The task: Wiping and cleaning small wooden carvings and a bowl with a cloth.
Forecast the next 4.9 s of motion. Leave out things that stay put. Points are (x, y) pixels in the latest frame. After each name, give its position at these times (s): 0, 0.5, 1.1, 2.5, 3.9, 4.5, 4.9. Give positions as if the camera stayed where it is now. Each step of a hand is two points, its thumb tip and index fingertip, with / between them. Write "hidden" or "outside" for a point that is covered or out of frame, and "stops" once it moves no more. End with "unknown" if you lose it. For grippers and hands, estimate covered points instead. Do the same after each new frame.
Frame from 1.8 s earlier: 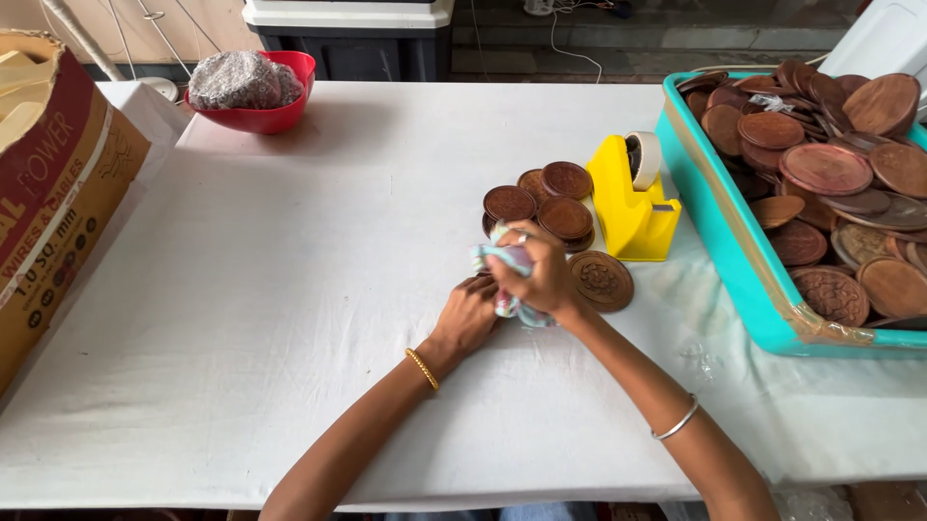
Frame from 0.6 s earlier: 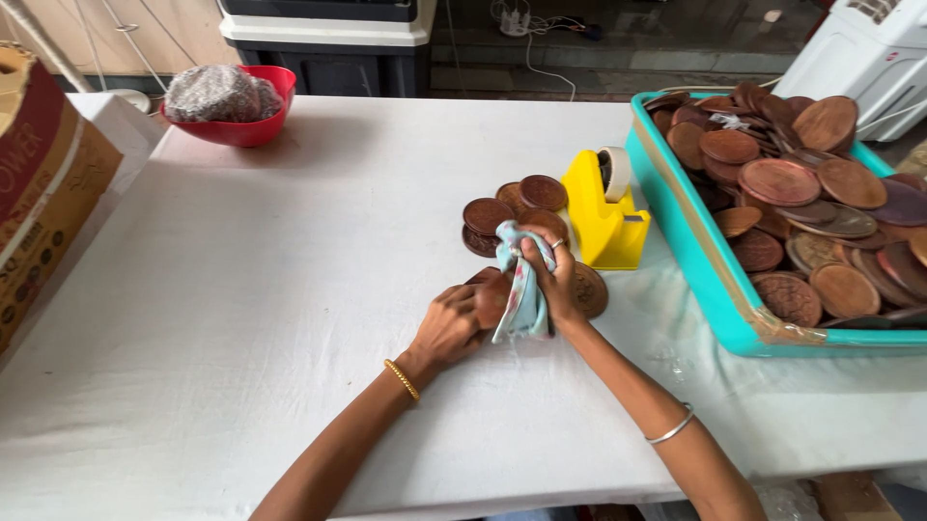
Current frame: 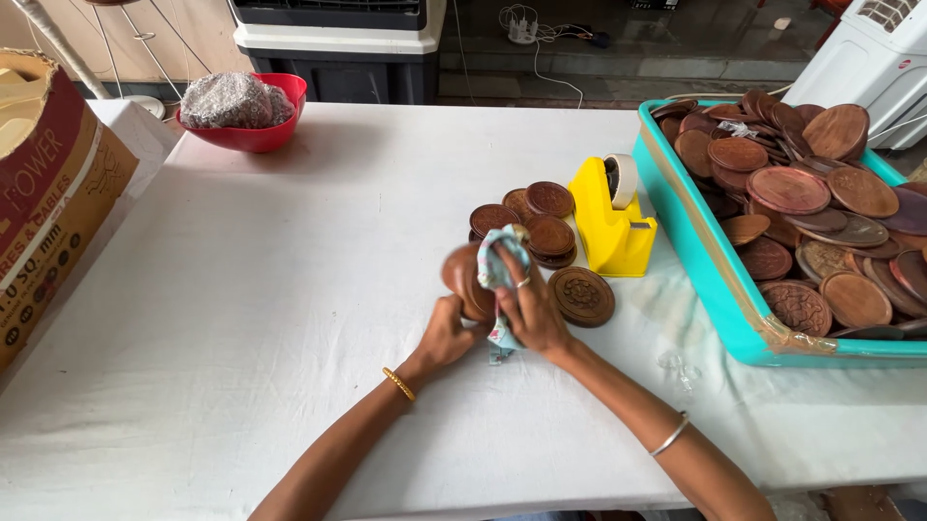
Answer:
light blue floral cloth: (501, 272) (471, 284) (511, 258) (524, 263) (555, 327) (515, 269) (504, 300)
notched wooden bowl (coaster holder): (469, 281) (451, 262) (488, 294) (507, 304) (437, 261) stops
left hand: (488, 332)/(488, 316) (480, 319)/(479, 302) (485, 333)/(491, 324) (515, 335)/(505, 299) (535, 283)/(542, 239) (471, 213)/(470, 205) (463, 205)/(452, 211)
right hand: (504, 286)/(495, 247) (472, 321)/(456, 288) (514, 295)/(498, 251) (528, 258)/(529, 254) (567, 258)/(558, 242) (550, 252)/(557, 229) (597, 231)/(592, 228)

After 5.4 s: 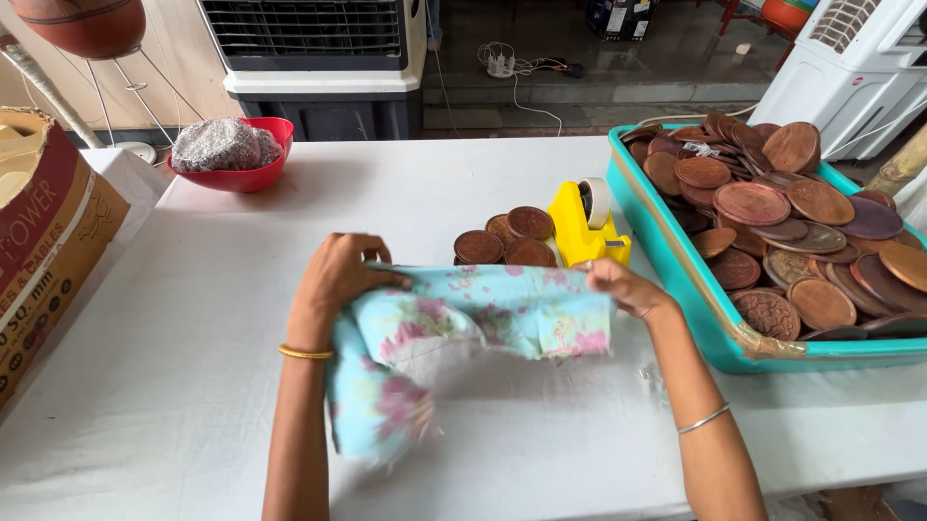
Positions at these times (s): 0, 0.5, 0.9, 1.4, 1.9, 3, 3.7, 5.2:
light blue floral cloth: (456, 316) (424, 320) (418, 315) (417, 330) (426, 351) (479, 369) (511, 404) (517, 411)
left hand: (399, 276)/(385, 258) (265, 279)/(260, 269) (235, 290)/(230, 276) (173, 286)/(175, 283) (154, 301)/(143, 304) (356, 266)/(362, 272) (485, 287)/(480, 271) (472, 284)/(472, 291)
right hand: (588, 285)/(568, 291) (586, 273)/(585, 255) (588, 302)/(591, 302) (598, 326)/(591, 311) (651, 251)/(634, 259) (578, 278)/(581, 271) (522, 282)/(510, 274) (517, 286)/(511, 292)

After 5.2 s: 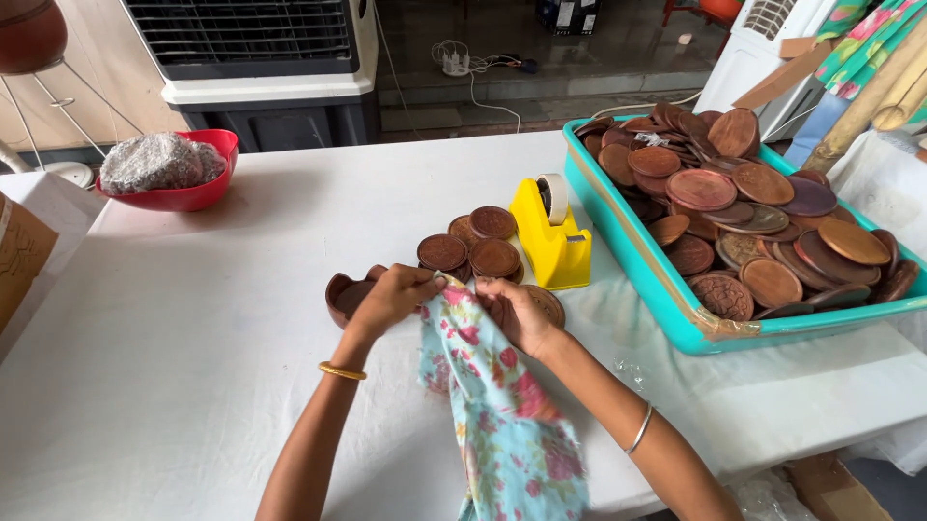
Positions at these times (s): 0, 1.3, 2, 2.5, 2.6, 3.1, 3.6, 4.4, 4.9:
light blue floral cloth: (495, 405) (395, 303) (375, 319) (388, 319) (377, 260) (390, 285) (417, 312) (491, 344) (440, 355)
left hand: (442, 282)/(443, 289) (251, 231)/(258, 241) (191, 214)/(201, 219) (251, 201)/(261, 220) (227, 201)/(232, 208) (216, 205)/(224, 219) (304, 239)/(304, 241) (464, 346)/(468, 304) (409, 337)/(405, 324)
right hand: (487, 281)/(482, 287) (528, 285)/(531, 287) (525, 319)/(535, 318) (533, 296)/(549, 288) (524, 269)/(553, 263) (535, 277)/(548, 273) (514, 274)/(519, 257) (500, 278)/(491, 249) (448, 326)/(464, 304)

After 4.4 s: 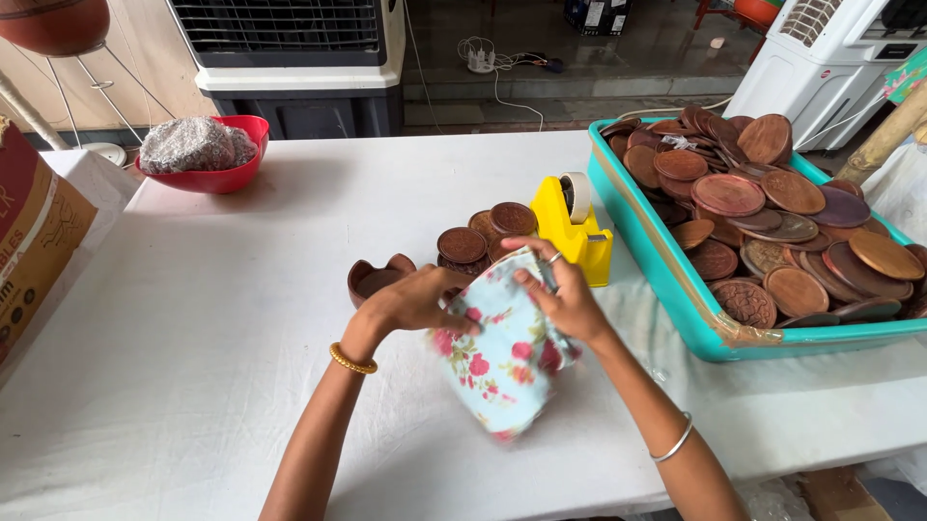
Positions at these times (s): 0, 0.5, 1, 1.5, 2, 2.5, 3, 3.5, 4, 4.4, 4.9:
light blue floral cloth: (501, 344) (447, 353) (462, 339) (468, 351) (467, 352) (476, 359) (466, 346) (451, 328) (470, 344) (444, 328) (498, 289)
left hand: (474, 345)/(479, 303) (417, 334)/(413, 320) (411, 346)/(421, 323) (427, 314)/(418, 349) (439, 330)/(412, 346) (447, 334)/(425, 305) (450, 390)/(455, 333) (426, 305)/(410, 308) (455, 349)/(436, 324) (431, 312)/(439, 304) (439, 316)/(411, 276)
right hand: (514, 278)/(506, 249) (458, 323)/(475, 303) (450, 390)/(441, 370) (487, 318)/(494, 302) (504, 369)/(474, 346) (519, 307)/(511, 303) (479, 411)/(493, 373) (488, 313)/(480, 299) (486, 312)/(501, 292) (433, 364)/(442, 333) (501, 294)/(498, 290)

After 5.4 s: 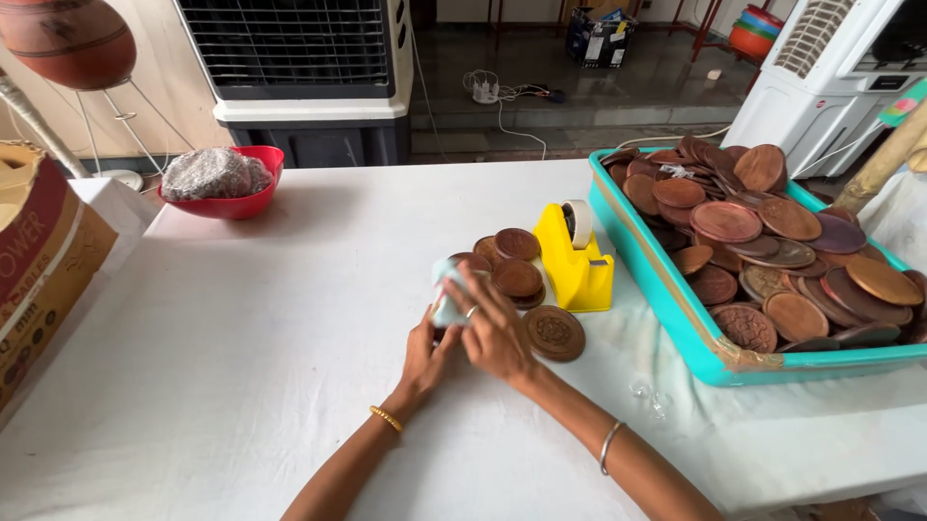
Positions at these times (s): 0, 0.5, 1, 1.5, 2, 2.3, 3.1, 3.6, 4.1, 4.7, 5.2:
light blue floral cloth: (452, 289) (489, 314) (448, 328) (455, 287) (420, 324) (438, 297) (389, 297) (340, 321) (383, 339) (419, 311) (428, 291)
notched wooden bowl (coaster holder): (443, 327) (474, 340) (470, 333) (467, 325) (454, 330) (448, 332) hidden hidden (402, 373) (414, 353) (424, 334)
left hand: (459, 328)/(454, 314) (472, 374)/(469, 358) (461, 356)/(463, 342) (468, 353)/(467, 336) (451, 357)/(450, 333) (459, 355)/(454, 349) (428, 350)/(429, 327) (374, 368)/(363, 368) (387, 394)/(375, 390) (448, 346)/(444, 335) (441, 365)/(431, 359)
right hand: (472, 305)/(464, 270) (485, 326)/(489, 304) (440, 355)/(422, 334) (454, 282)/(458, 299) (415, 346)/(403, 329) (435, 301)/(429, 295) (385, 316)/(375, 298) (330, 324)/(341, 318) (376, 331)/(396, 348) (431, 316)/(420, 287) (440, 293)/(417, 302)

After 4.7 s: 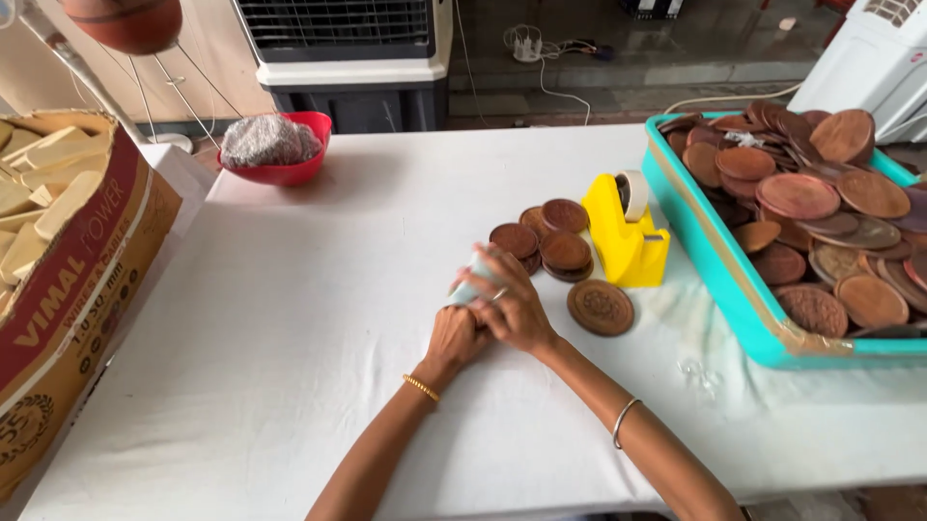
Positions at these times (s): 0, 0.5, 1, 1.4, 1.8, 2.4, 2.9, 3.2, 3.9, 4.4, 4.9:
light blue floral cloth: (471, 284) (476, 264) (466, 298) (449, 299) (502, 257) (490, 297) (465, 304) (506, 253) (507, 246) (484, 285) (477, 289)
notched wooden bowl (coaster holder): (460, 326) (471, 308) (462, 294) (454, 284) (498, 303) (502, 322) (486, 284) (490, 296) (489, 293) (499, 300) (510, 307)
left hand: (493, 320)/(488, 308) (487, 338)/(477, 332) (495, 343)/(494, 309) (489, 321)/(483, 289) (507, 347)/(492, 337) (486, 345)/(496, 333) (495, 328)/(499, 307) (481, 343)/(489, 337) (481, 338)/(482, 336) (486, 332)/(494, 323) (486, 322)/(490, 307)
right hand: (483, 289)/(471, 260) (490, 266)/(464, 275) (465, 316)/(447, 295) (467, 304)/(457, 266) (525, 256)/(514, 276) (485, 324)/(471, 284) (454, 338)/(433, 324) (518, 264)/(495, 248) (528, 265)/(509, 244) (477, 314)/(464, 295) (469, 317)/(457, 291)

